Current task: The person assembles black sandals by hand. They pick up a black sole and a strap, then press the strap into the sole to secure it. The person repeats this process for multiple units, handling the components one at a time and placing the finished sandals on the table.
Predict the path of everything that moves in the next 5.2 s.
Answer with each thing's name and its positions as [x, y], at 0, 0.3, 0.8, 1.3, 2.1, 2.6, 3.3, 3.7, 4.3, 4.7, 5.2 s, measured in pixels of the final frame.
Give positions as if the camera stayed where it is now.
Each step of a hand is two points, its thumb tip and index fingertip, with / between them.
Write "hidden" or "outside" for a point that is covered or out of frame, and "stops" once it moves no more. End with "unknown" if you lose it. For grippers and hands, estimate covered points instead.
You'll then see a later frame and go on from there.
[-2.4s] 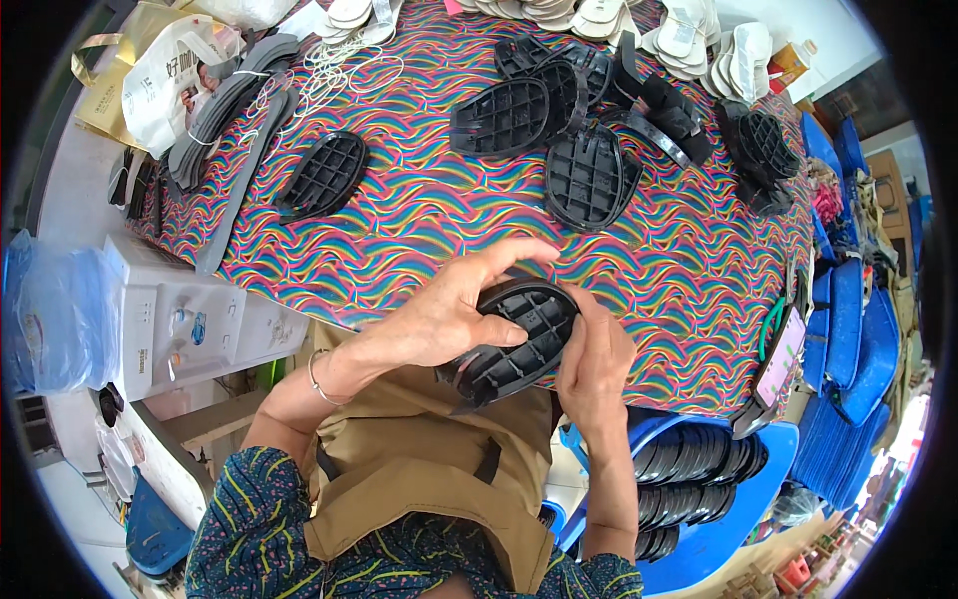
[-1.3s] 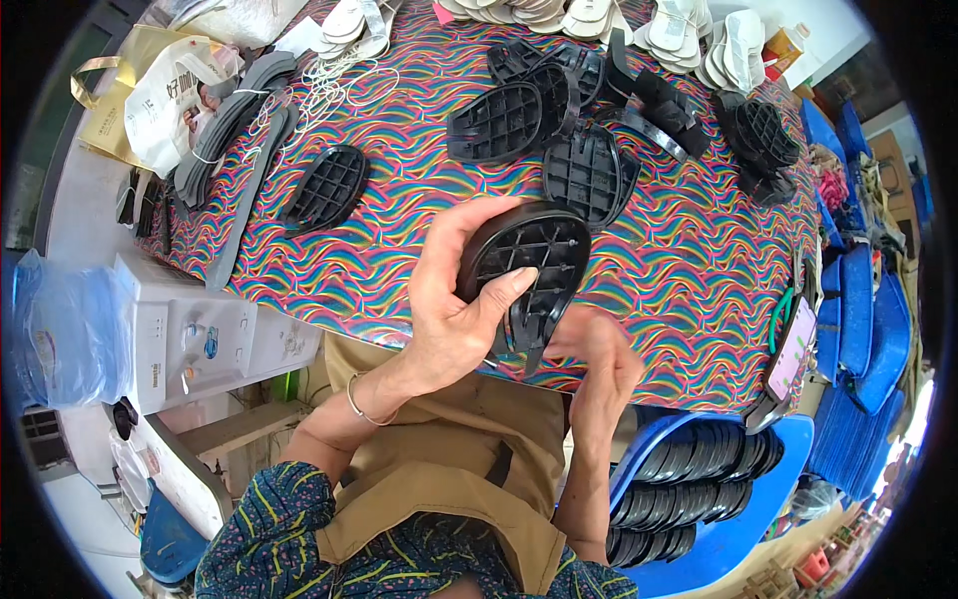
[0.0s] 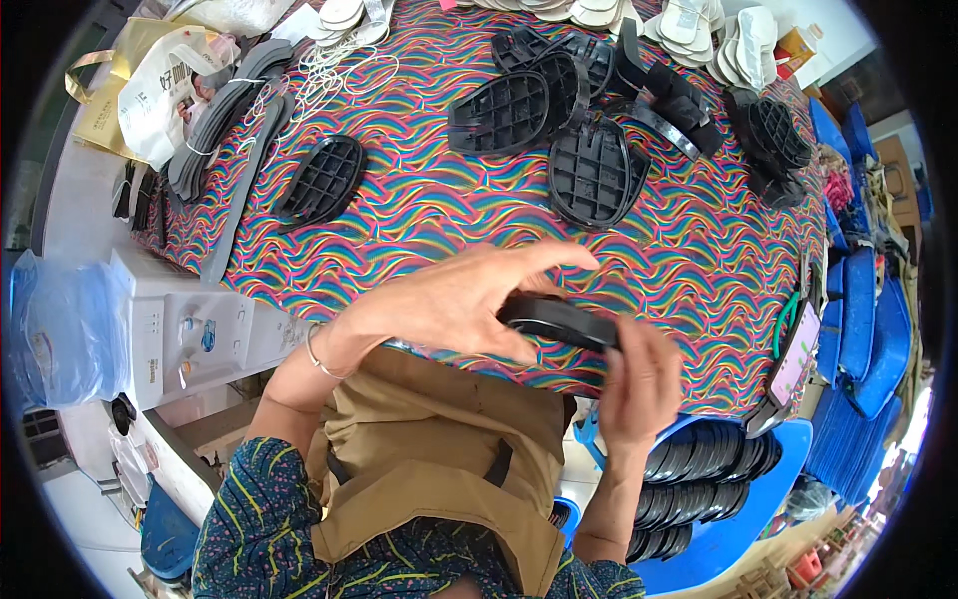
black sandal heel piece with glossy edge strip: [557, 323] [549, 332] [552, 340] [546, 325] [559, 315] [572, 312] [567, 293] [571, 299] [569, 298] [564, 294] [558, 315]
left hand: [543, 346]/[584, 262] [516, 334]/[569, 252] [540, 355]/[561, 245] [539, 336]/[548, 270] [542, 303]/[531, 277] [540, 294]/[510, 288] [526, 301]/[554, 261] [531, 308]/[577, 275] [532, 299]/[578, 278] [547, 297]/[582, 273] [521, 310]/[558, 300]
right hand: [603, 347]/[615, 318] [565, 363]/[593, 311] [532, 355]/[546, 304] [557, 336]/[570, 296] [568, 316]/[580, 282] [588, 302]/[599, 275] [636, 310]/[635, 284] [587, 281]/[606, 272] [606, 306]/[625, 280] [592, 313]/[605, 319] [584, 364]/[579, 376]

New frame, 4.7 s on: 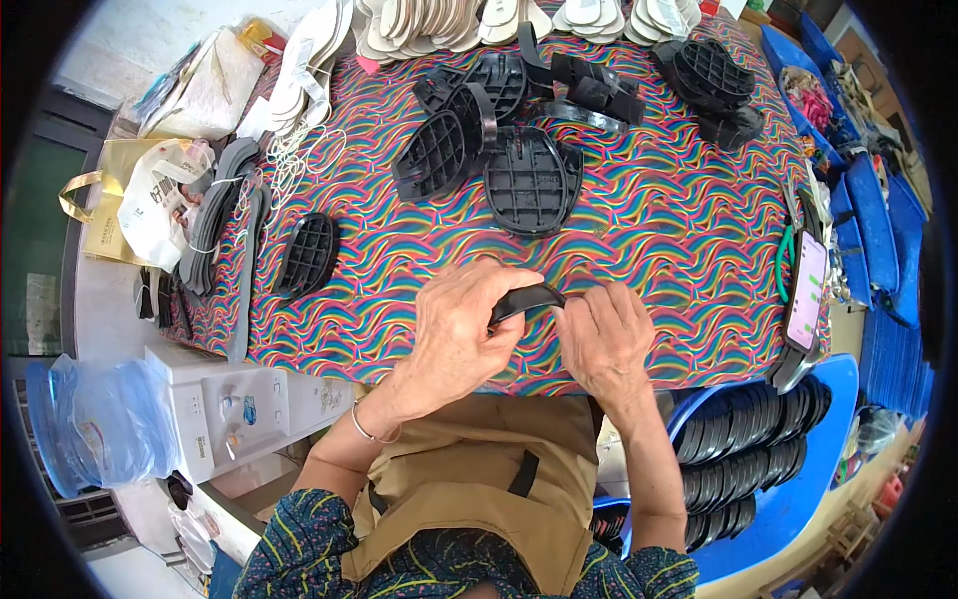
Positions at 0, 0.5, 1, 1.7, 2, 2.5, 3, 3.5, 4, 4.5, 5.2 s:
black sandal heel piece with glossy edge strip: [525, 302] [522, 323] [554, 318] [560, 321] [558, 321] [537, 333] [515, 339] [501, 348] [494, 349] [485, 348] [448, 315]
left hand: [510, 309]/[530, 279] [485, 326]/[511, 310] [497, 365]/[517, 351] [503, 303]/[521, 323] [500, 296]/[534, 278] [487, 299]/[516, 289] [487, 314]/[511, 291] [497, 324]/[516, 305] [498, 333]/[511, 311] [449, 353]/[493, 262] [368, 271]/[447, 235]
right hand: [562, 312]/[574, 314] [563, 362]/[567, 375] [615, 306]/[574, 294] [623, 345]/[603, 302] [627, 338]/[594, 298] [607, 320]/[571, 306] [566, 314]/[545, 310] [537, 318]/[528, 315] [531, 316]/[521, 324] [528, 310]/[508, 317] [518, 315]/[492, 299]

